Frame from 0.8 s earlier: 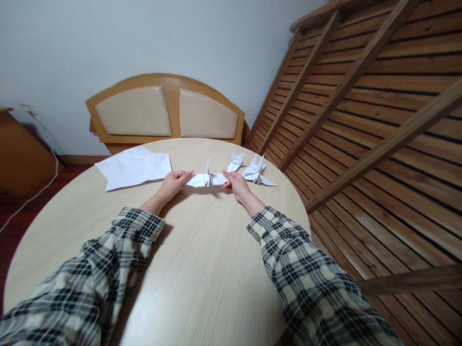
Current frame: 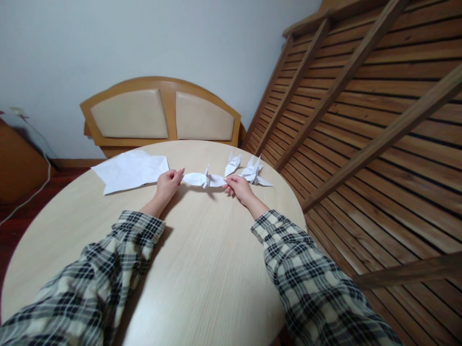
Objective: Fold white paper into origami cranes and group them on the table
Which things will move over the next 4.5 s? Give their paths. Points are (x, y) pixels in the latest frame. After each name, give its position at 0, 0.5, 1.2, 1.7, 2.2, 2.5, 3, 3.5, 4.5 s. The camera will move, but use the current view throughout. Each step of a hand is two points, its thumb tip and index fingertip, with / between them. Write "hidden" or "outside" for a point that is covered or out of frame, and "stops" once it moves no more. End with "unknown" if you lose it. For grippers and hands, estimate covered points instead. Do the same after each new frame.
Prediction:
white origami crane: (206, 180) (227, 177) (235, 177) (239, 176) stops
creased white paper sheet: (139, 170) (139, 170) (139, 170) (139, 170) (140, 170) (139, 168) (180, 171) (195, 187) (195, 185)
left hand: (182, 170)/(178, 183) (181, 169)/(180, 184) (182, 171)/(180, 184) (192, 186)/(189, 191) (148, 187)/(150, 176) (141, 180)/(143, 180) (169, 192)/(176, 186) (198, 211)/(206, 206) (174, 189)/(177, 183)
right hand: (223, 179)/(223, 182) (241, 181)/(242, 181) (249, 186)/(247, 185) (249, 187)/(246, 186) (247, 186)/(243, 186) (241, 188)/(237, 188) (225, 184)/(219, 187) (210, 189)/(210, 182) (216, 187)/(215, 180)

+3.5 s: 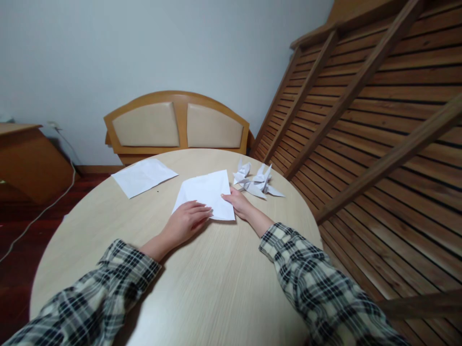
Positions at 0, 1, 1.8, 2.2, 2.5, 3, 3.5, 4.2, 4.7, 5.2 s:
creased white paper sheet: (205, 196) (206, 194) (205, 194) (203, 203) (202, 203) (201, 208) (202, 215) (205, 199) (199, 200) (204, 207)
left hand: (207, 220)/(215, 215) (185, 197)/(187, 191) (183, 194)/(184, 189) (180, 197)/(180, 196) (179, 196)/(177, 197) (179, 200)/(176, 201) (183, 201)/(181, 202) (201, 202)/(208, 198) (197, 201)/(197, 194) (202, 204)/(201, 198)
right hand: (219, 198)/(219, 191) (226, 196)/(224, 189) (225, 198)/(223, 190) (224, 195)/(218, 189) (228, 197)/(226, 192) (234, 189)/(232, 194) (218, 204)/(214, 200) (221, 198)/(220, 193) (218, 200)/(215, 187) (210, 206)/(210, 206)

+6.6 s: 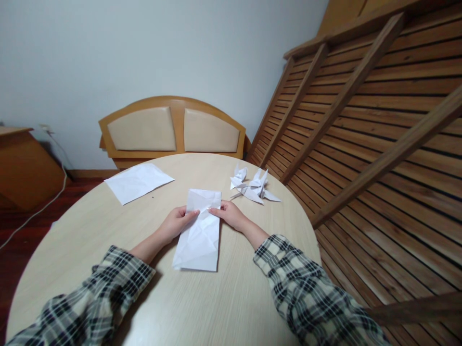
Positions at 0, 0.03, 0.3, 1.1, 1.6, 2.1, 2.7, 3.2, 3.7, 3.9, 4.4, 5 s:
creased white paper sheet: (200, 229) (200, 229) (201, 228) (202, 229) (206, 227) (204, 209) (201, 203) (204, 198) (199, 190) (199, 189) (194, 186) (201, 187)
left hand: (203, 213)/(201, 217) (203, 214)/(201, 217) (202, 214)/(200, 218) (202, 215)/(202, 218) (204, 217)/(203, 219) (200, 213)/(201, 213) (195, 207)/(194, 210) (198, 210)/(197, 212) (198, 207)/(197, 208) (198, 208)/(196, 210) (195, 205)/(194, 207) (201, 212)/(199, 204)
right hand: (207, 211)/(206, 211) (207, 211)/(206, 211) (207, 210)/(207, 211) (212, 202)/(212, 206) (221, 192)/(220, 198) (218, 195)/(218, 201) (211, 202)/(218, 211) (213, 201)/(219, 212) (214, 207)/(216, 216) (213, 205)/(214, 214) (211, 205)/(212, 212) (213, 206)/(214, 206)

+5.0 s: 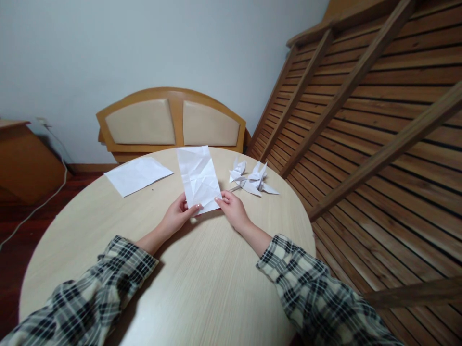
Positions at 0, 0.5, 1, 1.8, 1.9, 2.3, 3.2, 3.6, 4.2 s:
creased white paper sheet: (200, 180) (186, 193) (196, 192) (203, 213) (203, 214) (204, 216) (202, 209) (200, 219) (193, 205)
left hand: (200, 204)/(198, 197) (192, 196)/(188, 192) (172, 188)/(168, 187) (201, 220)/(203, 206) (201, 220)/(204, 207) (201, 223)/(206, 208) (199, 216)/(201, 205) (200, 227)/(201, 213) (195, 217)/(200, 214)
right hand: (213, 198)/(214, 199) (211, 203)/(208, 199) (223, 198)/(218, 193) (230, 204)/(218, 201) (233, 205)/(221, 205) (227, 214)/(220, 215) (221, 219)/(221, 220) (216, 211)/(211, 213) (222, 218)/(215, 214)

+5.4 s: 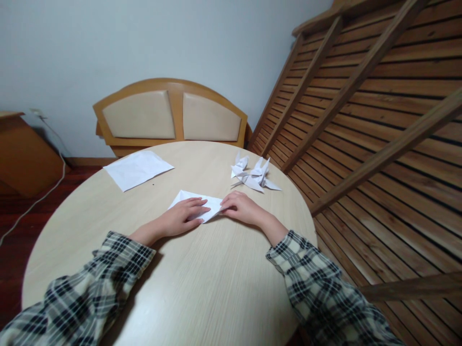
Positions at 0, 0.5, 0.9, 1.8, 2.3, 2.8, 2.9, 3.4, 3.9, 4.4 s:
left hand: (202, 220)/(211, 211) (203, 223)/(211, 205) (207, 222)/(210, 197) (207, 222)/(214, 209) (208, 221)/(215, 209) (208, 222)/(215, 210) (210, 222)/(215, 209) (211, 222)/(213, 206) stops
right hand: (222, 212)/(218, 213) (220, 207)/(226, 206) (221, 206)/(226, 205) (223, 208)/(225, 203) (223, 207)/(224, 203) (223, 206)/(224, 204) (223, 206)/(223, 203) (211, 213)/(214, 190) (209, 217)/(217, 188) (213, 212)/(222, 186)

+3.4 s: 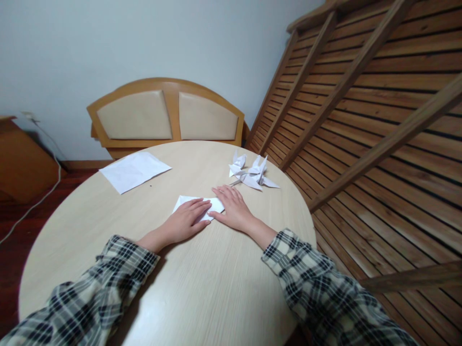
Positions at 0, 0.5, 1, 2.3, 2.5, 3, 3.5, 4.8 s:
creased white paper sheet: (204, 208) (204, 208) (204, 208) (205, 208) (206, 208) (206, 208) (207, 208) (205, 197)
right hand: (209, 213)/(212, 189) (208, 217)/(215, 187) (211, 212)/(220, 185) (232, 199)/(233, 185) (235, 198)/(235, 184) (240, 197)/(236, 186) (240, 196)/(235, 189) (229, 200)/(226, 182)

